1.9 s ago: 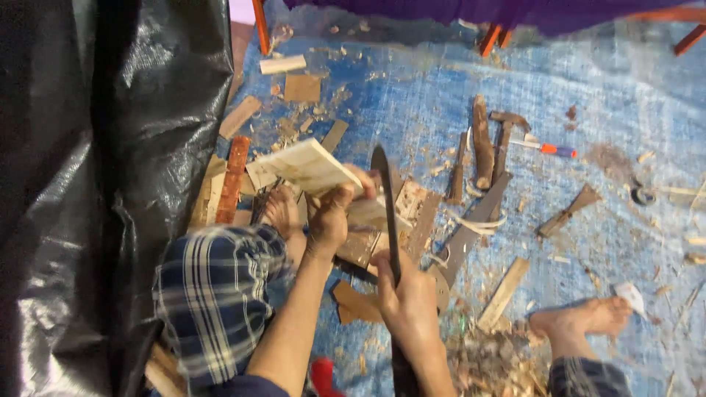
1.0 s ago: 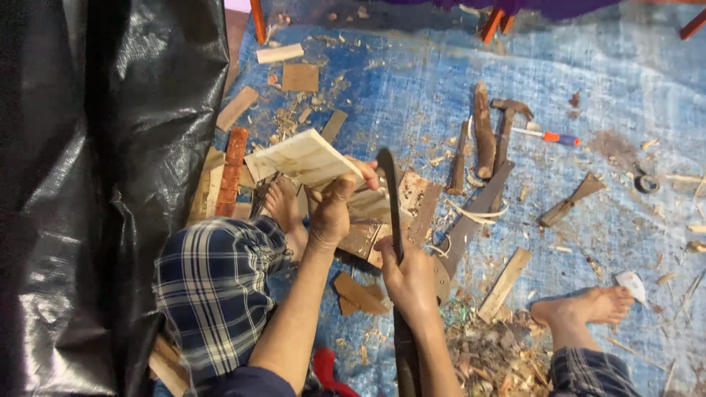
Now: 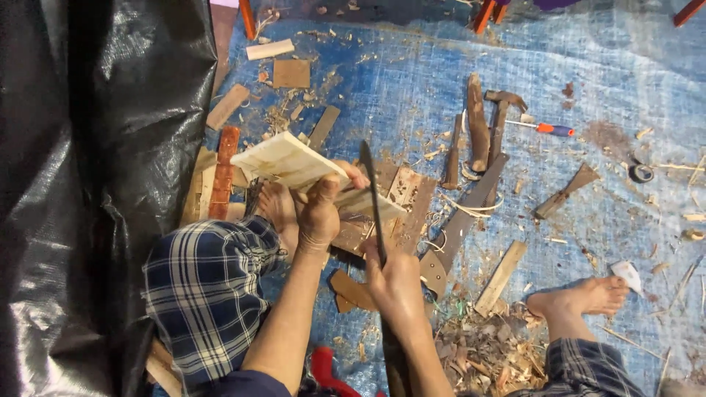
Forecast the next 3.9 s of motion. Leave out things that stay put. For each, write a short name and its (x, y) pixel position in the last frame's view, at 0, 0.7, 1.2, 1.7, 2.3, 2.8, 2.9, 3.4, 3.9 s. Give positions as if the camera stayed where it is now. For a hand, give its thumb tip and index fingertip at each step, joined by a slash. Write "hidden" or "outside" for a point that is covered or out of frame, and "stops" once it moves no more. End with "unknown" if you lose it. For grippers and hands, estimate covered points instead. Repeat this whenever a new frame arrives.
long tapered pale wooden board: (309, 171) (303, 171) (312, 170) (320, 160) (320, 163) (320, 168) (323, 172) (316, 165) (296, 137)
curved billhook knife with long handle: (382, 251) (382, 248) (394, 243) (388, 244) (392, 241) (393, 242) (390, 247) (394, 230) (412, 248)
left hand: (331, 180)/(354, 183) (332, 174)/(353, 179) (339, 177)/(360, 184) (340, 179)/(318, 157) (349, 177)/(347, 145) (344, 179)/(363, 178) (346, 182)/(364, 182) (343, 175)/(357, 169) (369, 175)/(388, 173)
right hand: (365, 250)/(356, 254) (369, 243)/(360, 251) (387, 244)/(383, 248) (376, 239)/(368, 244) (384, 241)/(377, 242) (382, 246)/(370, 246) (380, 251)/(370, 251) (386, 242)/(379, 242) (402, 252)/(394, 251)

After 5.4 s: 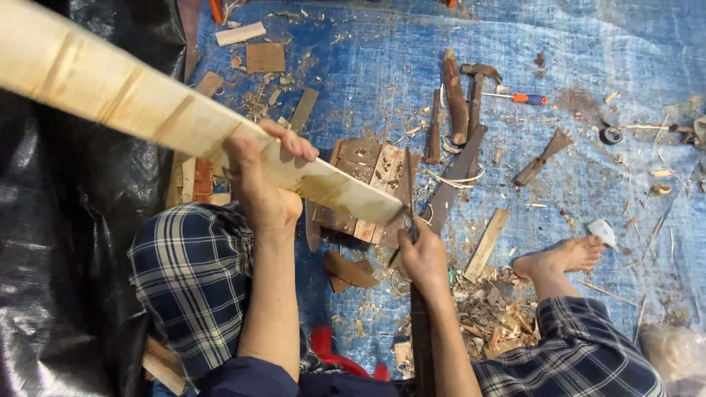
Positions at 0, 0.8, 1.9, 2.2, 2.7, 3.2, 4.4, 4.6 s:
long tapered pale wooden board: (199, 129) (263, 111) (218, 144) (216, 147) (220, 155) (221, 139) (224, 171) (226, 176)
curved billhook knife with long handle: (414, 229) (426, 234) (383, 240) (383, 240) (399, 238) (388, 233) (425, 232) (420, 232)
left hand: (232, 140)/(278, 132) (305, 132)/(333, 122) (285, 171)/(328, 152) (276, 169)/(324, 152) (271, 174)/(319, 154) (315, 173)/(348, 164) (240, 180)/(301, 163) (260, 182)/(320, 168)
right hand: (400, 235)/(397, 228) (415, 227)/(419, 219) (372, 246)/(371, 253) (371, 244)/(374, 252) (387, 237)/(387, 248) (381, 240)/(379, 245) (431, 223)/(411, 232) (407, 227)/(389, 235)

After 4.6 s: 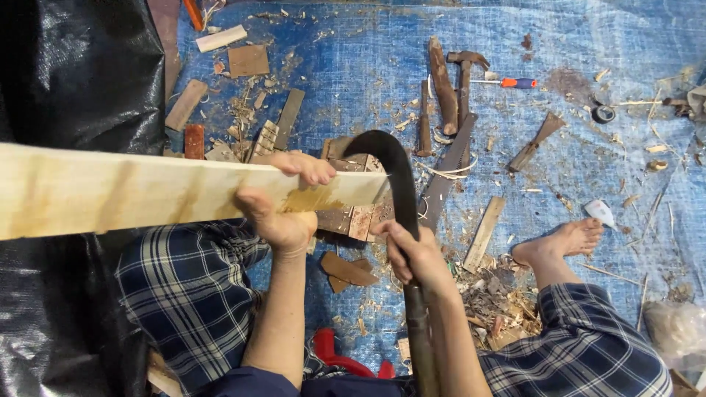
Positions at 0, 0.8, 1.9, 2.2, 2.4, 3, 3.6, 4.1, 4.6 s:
long tapered pale wooden board: (196, 190) (226, 115) (210, 177) (207, 177) (205, 171) (197, 204) (193, 216) (186, 225) (195, 215)
curved billhook knife with long handle: (408, 226) (410, 226) (398, 230) (394, 232) (392, 235) (423, 234) (362, 256) (370, 255) (379, 247)
left hand: (233, 193)/(296, 172) (313, 153)/(344, 148) (252, 181)/(303, 170) (238, 180)/(294, 167) (226, 172)/(279, 158) (195, 228)/(269, 199) (214, 242)/(271, 220) (200, 252)/(267, 224) (205, 241)/(272, 219)
right hand: (394, 222)/(378, 231) (402, 234)/(400, 238) (395, 230)/(387, 238) (383, 234)/(380, 240) (382, 234)/(382, 242) (410, 236)/(405, 243) (357, 259)/(356, 264) (361, 258)/(358, 262) (375, 251)/(369, 256)

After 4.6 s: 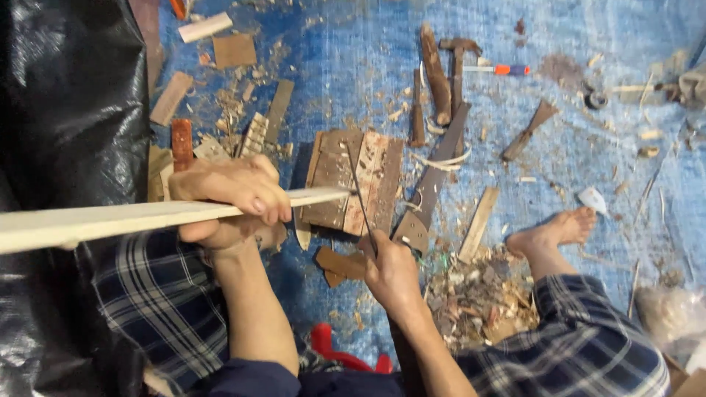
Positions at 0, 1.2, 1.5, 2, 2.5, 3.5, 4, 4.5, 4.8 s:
long tapered pale wooden board: (176, 214) (191, 180) (187, 176) (185, 170) (194, 160) (195, 182) (192, 200) (191, 184) (194, 188)
curved billhook knife with long handle: (372, 239) (375, 227) (386, 224) (386, 223) (369, 235) (390, 231) (396, 231) (392, 231) (399, 226)
left hand: (188, 242)/(260, 215) (212, 195)/(278, 172) (195, 192)/(263, 168) (174, 184)/(238, 150) (220, 172)/(277, 149) (234, 199)/(300, 185) (220, 223)/(289, 201) (196, 196)/(270, 179) (172, 205)/(248, 182)
right hand: (368, 244)/(361, 249) (366, 234)/(365, 240) (376, 230)/(377, 234) (378, 228)/(376, 234) (362, 239)/(364, 242) (388, 226)/(392, 186) (389, 216)/(390, 188) (389, 224)/(399, 192) (395, 218)/(401, 189)

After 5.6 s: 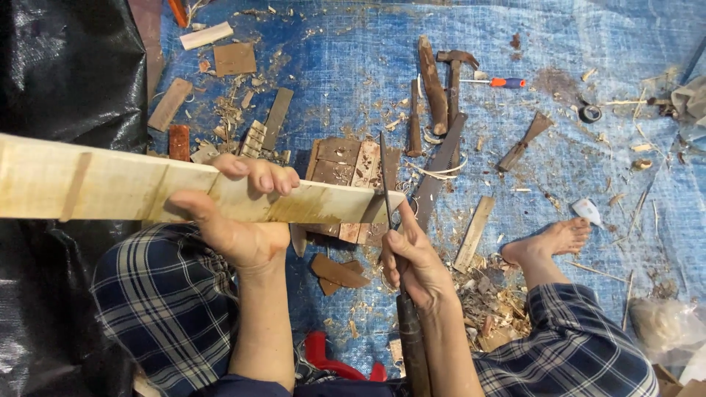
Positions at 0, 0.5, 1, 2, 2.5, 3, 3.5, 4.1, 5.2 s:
long tapered pale wooden board: (201, 187) (200, 191) (197, 188) (265, 162) (281, 196) (261, 213) (254, 209) (258, 214) (253, 219)
curved billhook knife with long handle: (393, 235) (399, 233) (407, 229) (390, 229) (338, 232) (333, 248) (331, 245) (331, 252) (337, 243)
left hand: (170, 207)/(242, 176) (169, 210)/(243, 181) (159, 205)/(232, 175) (269, 150)/(283, 108) (246, 179)/(271, 143) (206, 211)/(239, 175) (164, 214)/(217, 185) (174, 227)/(217, 196) (158, 241)/(227, 222)
right hand: (387, 230)/(395, 193) (396, 224)/(397, 193) (404, 221)/(403, 190) (379, 235)/(378, 223) (329, 241)/(332, 236) (328, 251)/(325, 247) (322, 246)/(324, 251) (324, 256)/(324, 252) (333, 250)/(336, 253)

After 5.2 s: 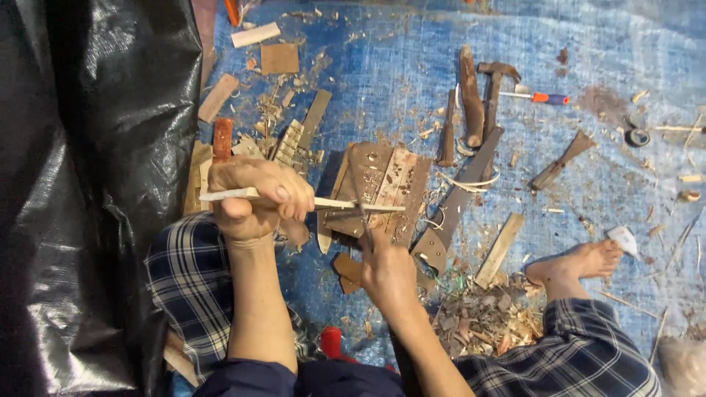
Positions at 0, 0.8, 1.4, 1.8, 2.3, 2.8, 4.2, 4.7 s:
curved billhook knife with long handle: (368, 238) (359, 253) (361, 249) (366, 249) (368, 245) (391, 231) (403, 322) (403, 322)
left hand: (229, 210)/(281, 202) (243, 210)/(281, 196) (236, 210)/(277, 198) (236, 207)/(277, 196) (225, 204)/(274, 194) (239, 201)/(286, 191) (270, 208)/(311, 195) (275, 208)/(316, 199)
right hand: (364, 244)/(366, 248) (357, 257)/(355, 254) (355, 256)/(351, 255) (363, 254)/(363, 257) (361, 249)/(357, 253) (386, 232)/(385, 236) (370, 197)/(365, 198) (379, 197)/(375, 200)

